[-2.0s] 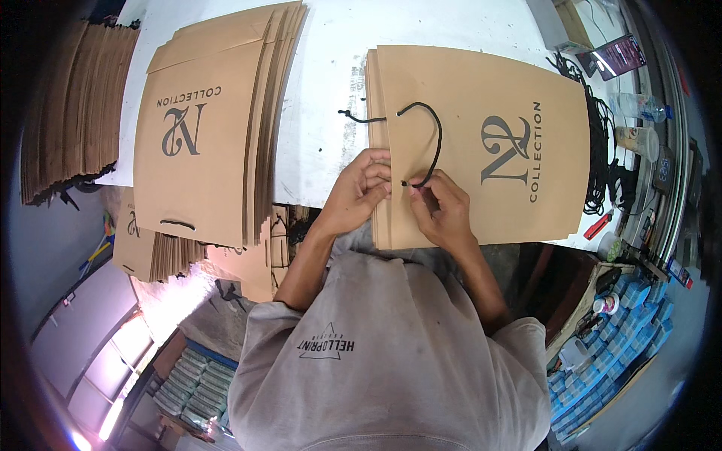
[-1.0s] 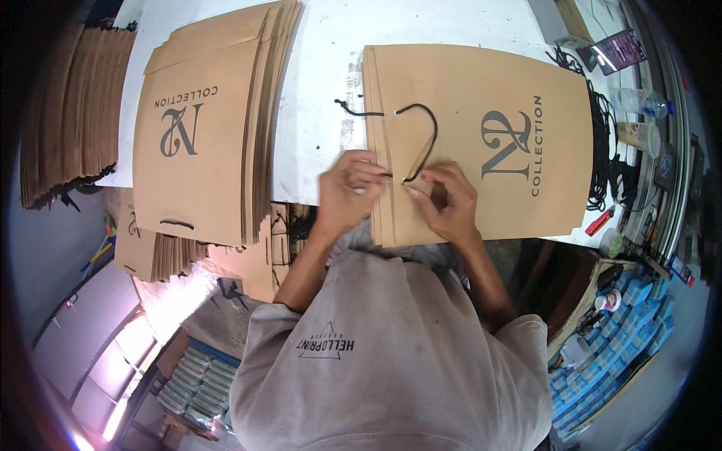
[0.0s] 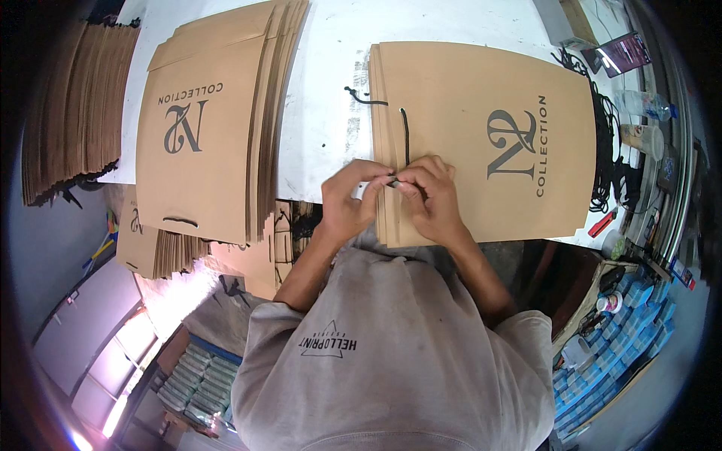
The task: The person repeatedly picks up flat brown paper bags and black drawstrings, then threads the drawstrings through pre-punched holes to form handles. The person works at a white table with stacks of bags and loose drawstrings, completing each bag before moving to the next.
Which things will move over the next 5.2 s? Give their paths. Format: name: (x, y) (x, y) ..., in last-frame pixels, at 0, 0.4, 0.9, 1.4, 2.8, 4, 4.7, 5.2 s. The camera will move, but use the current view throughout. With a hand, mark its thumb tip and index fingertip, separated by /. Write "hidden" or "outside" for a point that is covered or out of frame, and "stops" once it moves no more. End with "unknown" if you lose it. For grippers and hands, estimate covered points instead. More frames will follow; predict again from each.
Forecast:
brown paper bag: (492, 143) (492, 143) (491, 142) (636, 255) (478, 152) stops
black drawstring: (406, 140) (407, 140) (399, 142) (366, 161) (367, 127) stops
black drawstring: hidden hidden hidden hidden (487, 158) (463, 158) (438, 107) (437, 108)
left hand: (384, 177)/(386, 171) (383, 186)/(389, 180) (405, 254)/(417, 212) (348, 294)/(342, 261) (373, 146)/(373, 129) (357, 152)/(353, 144) (364, 150)/(355, 130) (376, 138)/(379, 132)
right hand: (402, 185)/(399, 177) (405, 186)/(402, 184) (494, 162)/(511, 143) (592, 186)/(598, 183) (405, 144)/(407, 140) (394, 150)/(391, 137) (381, 140)/(383, 130) (392, 136)/(385, 133)

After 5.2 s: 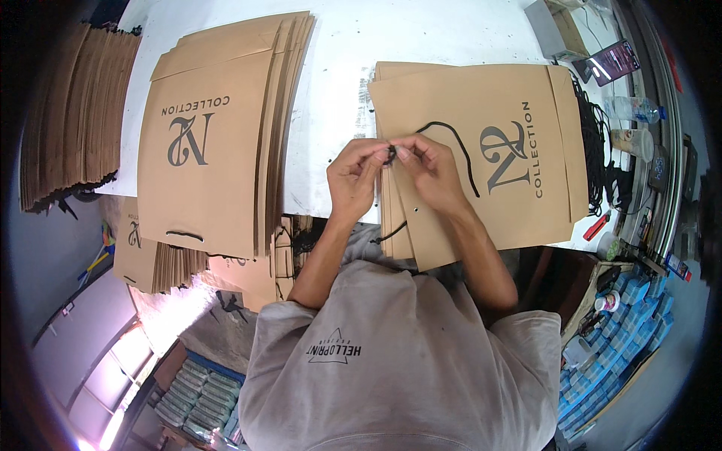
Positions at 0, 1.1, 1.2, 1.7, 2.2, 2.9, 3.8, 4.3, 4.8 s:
brown paper bag: (483, 161) (490, 156) (491, 156) (491, 155) (489, 152) (489, 152) (481, 154) (371, 138) (216, 145)
black drawstring: (440, 124) (452, 140) (452, 139) (451, 149) (413, 155) (409, 151) (401, 157) (258, 232) (196, 239)
left hand: (382, 153)/(384, 147) (401, 192)/(392, 167) (400, 194)/(394, 168) (413, 204)/(417, 181) (376, 207)/(377, 187) (388, 188)/(388, 182) (345, 189)/(344, 181) (246, 234)/(248, 231) (189, 246)/(198, 247)
right hand: (397, 152)/(391, 149) (434, 203)/(438, 199) (431, 204)/(434, 200) (431, 205)/(434, 202) (400, 209)/(398, 196) (408, 189)/(407, 187) (443, 177)/(453, 148) (547, 175)/(560, 161) (590, 183)/(592, 187)

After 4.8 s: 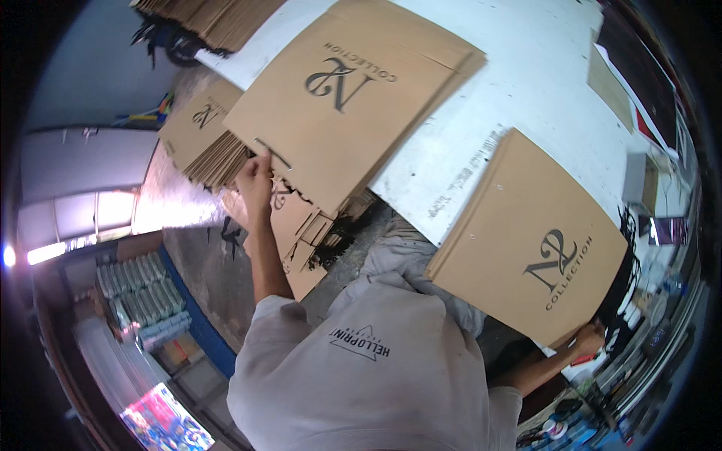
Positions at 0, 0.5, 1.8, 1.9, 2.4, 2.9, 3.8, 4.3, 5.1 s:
brown paper bag: (344, 96) (358, 89) stops
brown paper bag: (532, 242) (532, 242) (541, 251) (547, 246) (547, 246) (547, 246) (547, 246) (551, 240) (553, 244)
black drawstring: hidden (529, 208) (539, 265) (532, 257) (521, 220) (540, 201) (539, 194) (533, 203) (512, 216)
left hand: (264, 154)/(269, 161) (462, 196)/(460, 183) (485, 192)/(491, 185) (468, 179)/(470, 172) (495, 180)/(497, 184) (477, 185)/(479, 183) (458, 197)/(458, 179) (463, 219)/(477, 203) (432, 199)/(437, 181)
right hand: (598, 322)/(597, 326) (540, 240)/(543, 233) (505, 201)/(510, 194) (507, 199)/(513, 192) (475, 228)/(475, 224) (486, 196)/(486, 194) (578, 240)/(584, 236) (485, 242)/(488, 237) (486, 241)/(499, 236)

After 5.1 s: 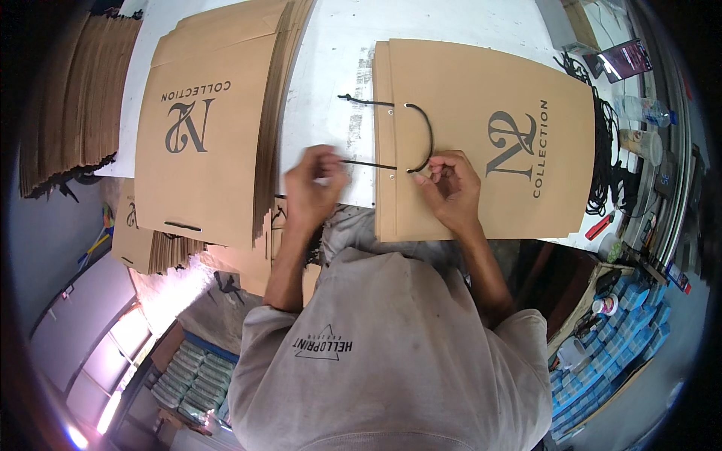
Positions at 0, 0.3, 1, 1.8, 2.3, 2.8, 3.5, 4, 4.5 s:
brown paper bag: (492, 142) (492, 142) (492, 142) (493, 144) (524, 160) (521, 102) (475, 150) (484, 151) (486, 148)
black drawstring: (430, 135) (408, 137) (404, 132) (397, 132) (386, 156) hidden hidden hidden hidden
left hand: (339, 168)/(332, 149) (366, 183)/(362, 169) (378, 169)/(378, 160) (402, 241)/(411, 201) (389, 249)/(396, 233) (100, 261)/(117, 209) (329, 89)/(322, 80) (344, 93)/(331, 69) (325, 95)/(332, 82)
right hand: (419, 176)/(429, 163) (384, 195)/(387, 179) (400, 174)/(397, 170) (463, 155)/(472, 122) (614, 76)/(631, 78) (616, 57)/(635, 52) (613, 45)/(632, 44) (613, 58)/(638, 61) (610, 49)/(633, 49)

